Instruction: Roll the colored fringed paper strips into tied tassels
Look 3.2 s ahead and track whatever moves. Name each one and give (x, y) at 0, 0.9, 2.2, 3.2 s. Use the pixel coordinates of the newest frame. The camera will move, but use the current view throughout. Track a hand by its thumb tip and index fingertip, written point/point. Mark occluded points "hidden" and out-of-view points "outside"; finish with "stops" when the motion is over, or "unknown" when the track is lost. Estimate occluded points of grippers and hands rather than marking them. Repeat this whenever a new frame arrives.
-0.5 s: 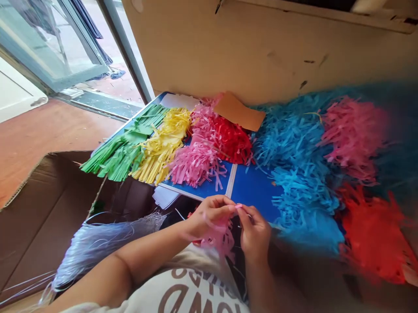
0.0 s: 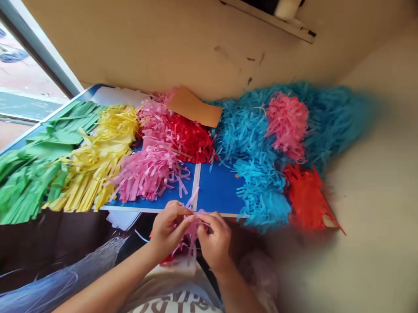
pink paper tassel: (191, 228) (194, 247) (191, 247) (194, 251)
left hand: (191, 216)/(190, 222) (200, 235)/(200, 233) (196, 222)/(197, 222) (197, 225)/(197, 223)
right hand: (203, 219)/(196, 217) (206, 228)/(201, 227) (213, 221)/(211, 217) (210, 230)/(212, 225)

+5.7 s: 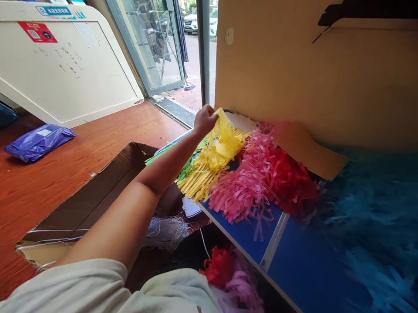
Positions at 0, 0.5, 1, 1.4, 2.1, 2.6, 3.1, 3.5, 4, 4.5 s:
yellow fringed paper strip: (223, 135) (272, 165) (312, 246) (301, 259) (294, 258) (291, 256) (304, 263) (298, 258) (294, 249) (293, 246)
left hand: (216, 116)/(217, 116) (267, 164)/(267, 167) (286, 245)/(285, 246) (280, 254)/(276, 253) (276, 241)/(271, 241) (275, 239)/(268, 238) (286, 249)/(287, 250) (282, 257)/(278, 250) (278, 239)/(270, 236) (278, 232)/(266, 231)

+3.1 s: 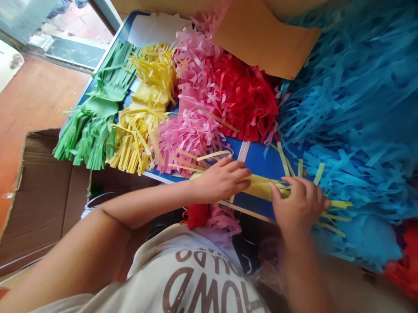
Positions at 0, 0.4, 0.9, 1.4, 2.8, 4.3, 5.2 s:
yellow fringed paper strip: (259, 187) (254, 185) (252, 178) (251, 175) (250, 173) (252, 180) (252, 183)
left hand: (241, 183)/(243, 183) (240, 191)/(237, 185) (234, 177)/(229, 176) (235, 169)/(224, 173) (240, 174)/(235, 173) (248, 179)/(240, 180) (235, 178)/(226, 178)
right hand: (271, 185)/(279, 181) (265, 192)/(263, 194) (271, 181)/(270, 186) (268, 173)/(276, 186) (258, 175)/(257, 179) (259, 177)/(260, 183) (272, 184)/(272, 188)

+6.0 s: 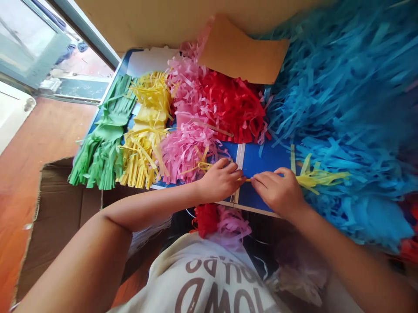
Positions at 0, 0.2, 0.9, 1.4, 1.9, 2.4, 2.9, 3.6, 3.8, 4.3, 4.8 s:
yellow fringed paper strip: (248, 180) (250, 180) (244, 241) (229, 238) (216, 225) (216, 240) (213, 253) (231, 247) (224, 253) (225, 262) (222, 261)
left hand: (242, 182)/(243, 180) (248, 182)/(245, 180) (253, 227)/(257, 220) (247, 210)/(250, 209) (238, 192)/(237, 196) (242, 201)/(241, 204) (246, 219)/(245, 219) (256, 229)/(254, 223) (257, 232)/(256, 225) (255, 238)/(251, 237) (253, 235)/(251, 237)
right hand: (256, 181)/(254, 182) (254, 180)/(255, 183) (260, 224)/(254, 211) (265, 200)/(262, 196) (305, 141)/(302, 141) (310, 140)/(304, 137) (260, 213)/(261, 208) (261, 224)/(260, 218) (254, 226)/(255, 225) (251, 231)/(251, 230) (252, 229)/(251, 227)

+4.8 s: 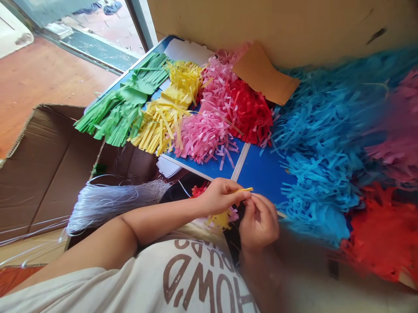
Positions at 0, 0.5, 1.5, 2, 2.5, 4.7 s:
yellow fringed paper strip: (221, 217) (223, 216) (237, 206) (249, 218) (249, 220) (229, 226)
left hand: (255, 194)/(247, 205) (251, 196)/(249, 198) (254, 214)/(255, 209) (264, 222)/(266, 222) (266, 226)/(268, 227) (249, 207)/(245, 204)
right hand: (249, 199)/(248, 197) (255, 200)/(251, 205) (254, 209)/(252, 211) (266, 222)/(264, 224) (263, 224)/(266, 226) unknown

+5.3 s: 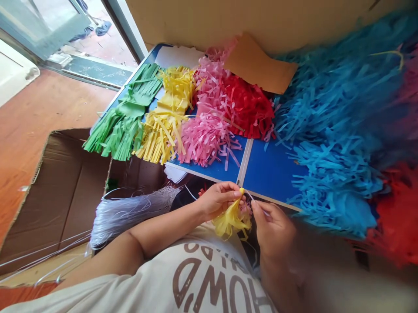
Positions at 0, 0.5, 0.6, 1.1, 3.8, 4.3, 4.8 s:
yellow fringed paper strip: (231, 218) (234, 222) (235, 223) (225, 226) (196, 208) (196, 208) hidden
white string: (250, 197) (249, 201) (249, 202) (248, 205) (185, 195) stops
left hand: (243, 193)/(239, 192) (248, 198)/(243, 195) (250, 199)/(245, 196) (252, 211)/(243, 204) (135, 117)/(138, 118) stops
right hand: (254, 203)/(252, 203) (253, 211)/(251, 211) (254, 212)/(251, 211) (251, 209)/(248, 202) unknown

